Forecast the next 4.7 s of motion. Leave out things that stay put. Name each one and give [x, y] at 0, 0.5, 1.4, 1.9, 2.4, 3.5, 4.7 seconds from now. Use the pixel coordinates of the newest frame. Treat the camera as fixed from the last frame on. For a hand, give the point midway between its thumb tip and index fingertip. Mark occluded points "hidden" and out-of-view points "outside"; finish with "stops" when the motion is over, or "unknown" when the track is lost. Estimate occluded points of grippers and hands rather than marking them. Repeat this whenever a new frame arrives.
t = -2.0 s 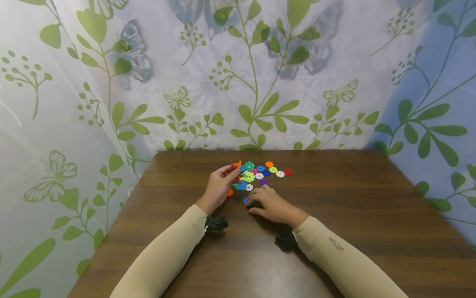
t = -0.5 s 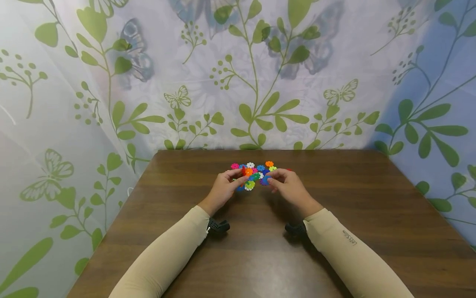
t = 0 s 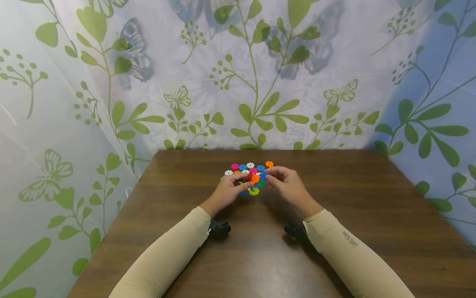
multicolored snowflake disc assembly: [254, 184] [254, 185] [250, 179] [242, 174] [246, 179] [258, 190] [260, 192]
light blue snowflake disc: [263, 176] [263, 178] [258, 170] [244, 160] [252, 167] hidden hidden
purple snowflake disc: [264, 182] [264, 182] [264, 182] [264, 182] [269, 193] [263, 178] [262, 178]
left hand: [256, 180] [257, 183] [252, 176] [242, 167] [248, 171] [261, 187] [263, 188]
right hand: [269, 175] [267, 178] [270, 169] [269, 190] [273, 191] [266, 177] [267, 177]

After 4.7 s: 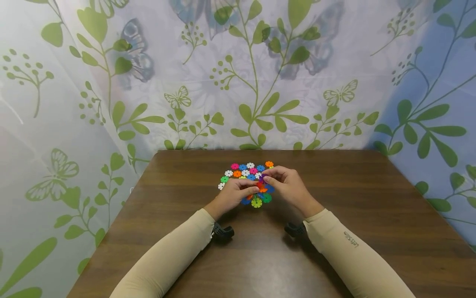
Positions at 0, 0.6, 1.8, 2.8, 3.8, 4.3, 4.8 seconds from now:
multicolored snowflake disc assembly: [260, 192] [260, 190] [242, 172] [243, 172] [244, 173] [245, 174] [237, 166]
purple snowflake disc: [263, 178] [261, 176] [227, 173] [227, 174] [228, 173] [229, 174] [220, 168]
white snowflake disc: hidden hidden [280, 187] [264, 183] [262, 183] [262, 183] [257, 175]
left hand: [263, 188] [264, 189] [248, 175] [250, 174] [252, 174] [253, 177] [245, 169]
right hand: [267, 177] [270, 170] [282, 187] [268, 182] [267, 181] [266, 182] [262, 177]

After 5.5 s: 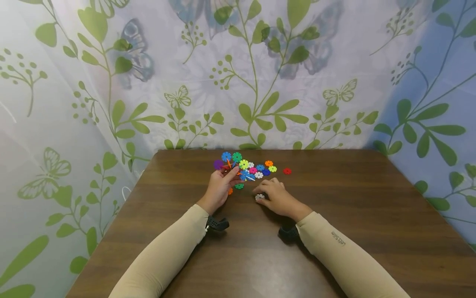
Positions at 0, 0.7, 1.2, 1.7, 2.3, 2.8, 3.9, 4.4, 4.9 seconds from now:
multicolored snowflake disc assembly: [234, 165] [238, 167] [242, 170] [244, 172] [247, 176] [239, 169] [229, 163] stops
light blue snowflake disc: [226, 156] [231, 158] [235, 160] [237, 164] [241, 169] [233, 159] [222, 155] stops
purple snowflake disc: [218, 165] [222, 166] [226, 167] [227, 169] [230, 172] [224, 166] [214, 162] stops
white snowflake disc: [251, 177] [255, 181] [256, 185] [257, 187] hidden hidden hidden hidden hidden
white snowflake disc: [260, 197] [264, 187] [261, 180] [261, 182] [260, 186] [256, 177] [245, 171] stops
green snowflake disc: [239, 186] [239, 186] [239, 186] [239, 186] [239, 186] [239, 186] [239, 186] [238, 193] [240, 198]
left hand: [242, 167] [248, 175] [251, 178] [253, 180] [253, 181] [249, 174] [240, 167] stops
right hand: [258, 198] [265, 185] [266, 180] [265, 183] [263, 186] [262, 179] [241, 187] [242, 193] [242, 199]

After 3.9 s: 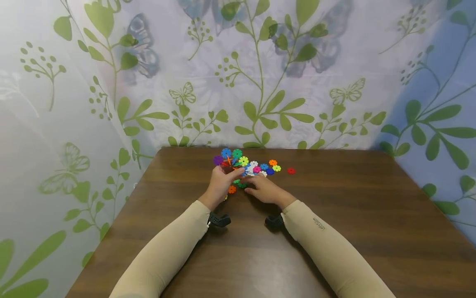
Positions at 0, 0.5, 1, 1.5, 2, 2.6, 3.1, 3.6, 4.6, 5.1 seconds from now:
multicolored snowflake disc assembly: [234, 161] [234, 162] [236, 162] [238, 167] [239, 170] [239, 167] [240, 169] [240, 170] [236, 165] [234, 166]
light blue snowflake disc: [226, 153] [227, 154] [229, 154] [231, 156] [232, 159] [232, 158] [233, 160] [233, 161] [228, 156] [227, 156]
green snowflake disc: [242, 185] [242, 193] [244, 197] [266, 177] [257, 177] [255, 173] [255, 174] [253, 176] [249, 171] [248, 171]
lime yellow snowflake disc: hidden hidden hidden [248, 186] [248, 186] [248, 186] [248, 186] [248, 186] [248, 186] [252, 196]
right hand: [245, 187] [246, 192] [245, 198] [268, 177] [260, 177] [258, 172] [258, 174] [256, 176] [261, 173] [257, 197]

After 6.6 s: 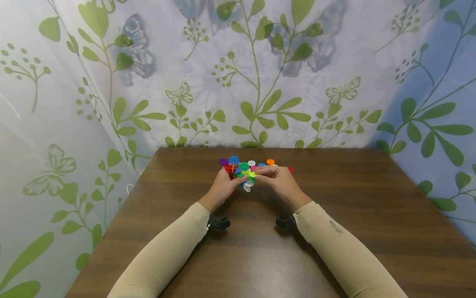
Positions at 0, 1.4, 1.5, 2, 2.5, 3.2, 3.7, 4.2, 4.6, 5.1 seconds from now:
multicolored snowflake disc assembly: [240, 171] [225, 163] [226, 163] [231, 165] [234, 167] [244, 172] [245, 174] [245, 175] [244, 173] [234, 167]
light blue snowflake disc: [234, 161] [217, 154] [218, 154] [223, 156] [227, 157] [239, 163] [241, 164] [243, 165] [241, 162] [226, 157]
purple snowflake disc: [224, 162] [208, 160] [210, 160] [214, 161] [217, 162] [228, 164] [230, 164] [231, 165] [230, 164] [218, 163]
lime yellow snowflake disc: [251, 175] [239, 162] [240, 163] [244, 167] [247, 169] [255, 177] hidden hidden hidden hidden
orange snowflake disc: hidden [229, 190] [235, 195] [250, 197] [258, 198] [261, 172] [258, 176] [256, 179] [256, 175] [246, 163]
left hand: [248, 171] [232, 163] [233, 163] [238, 166] [241, 167] [249, 173] [250, 174] [249, 176] [251, 174] [240, 165]
right hand: [258, 175] [236, 199] [239, 201] [251, 198] [260, 200] [264, 170] [261, 174] [260, 177] [262, 169] [284, 169]

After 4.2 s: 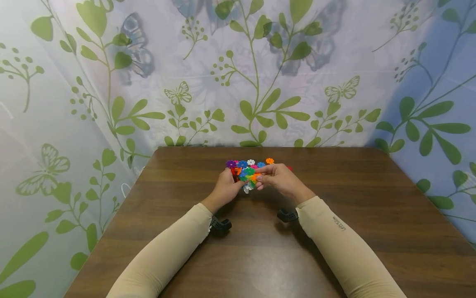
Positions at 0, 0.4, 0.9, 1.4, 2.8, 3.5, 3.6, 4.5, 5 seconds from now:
multicolored snowflake disc assembly: [245, 174] [244, 172] [234, 166] [238, 168] [243, 174] [241, 173] stops
light blue snowflake disc: [242, 165] [240, 161] [226, 156] [231, 157] [238, 161] [237, 160] stops
purple snowflake disc: [231, 165] [229, 163] [217, 162] [222, 162] [228, 163] [226, 160] stops
orange snowflake disc: [255, 178] [256, 175] [246, 162] hidden [256, 181] [253, 180] [253, 181] [247, 184] [249, 178]
red snowflake disc: [290, 168] [290, 168] [290, 168] [286, 172] [256, 171] [252, 172] [252, 171] [250, 175] hidden
left hand: [248, 175] [250, 173] [240, 164] [243, 167] [249, 171] [246, 167] stops
right hand: [259, 176] [261, 169] [283, 168] [287, 173] [261, 172] [257, 172] [257, 173] [254, 176] [268, 170]

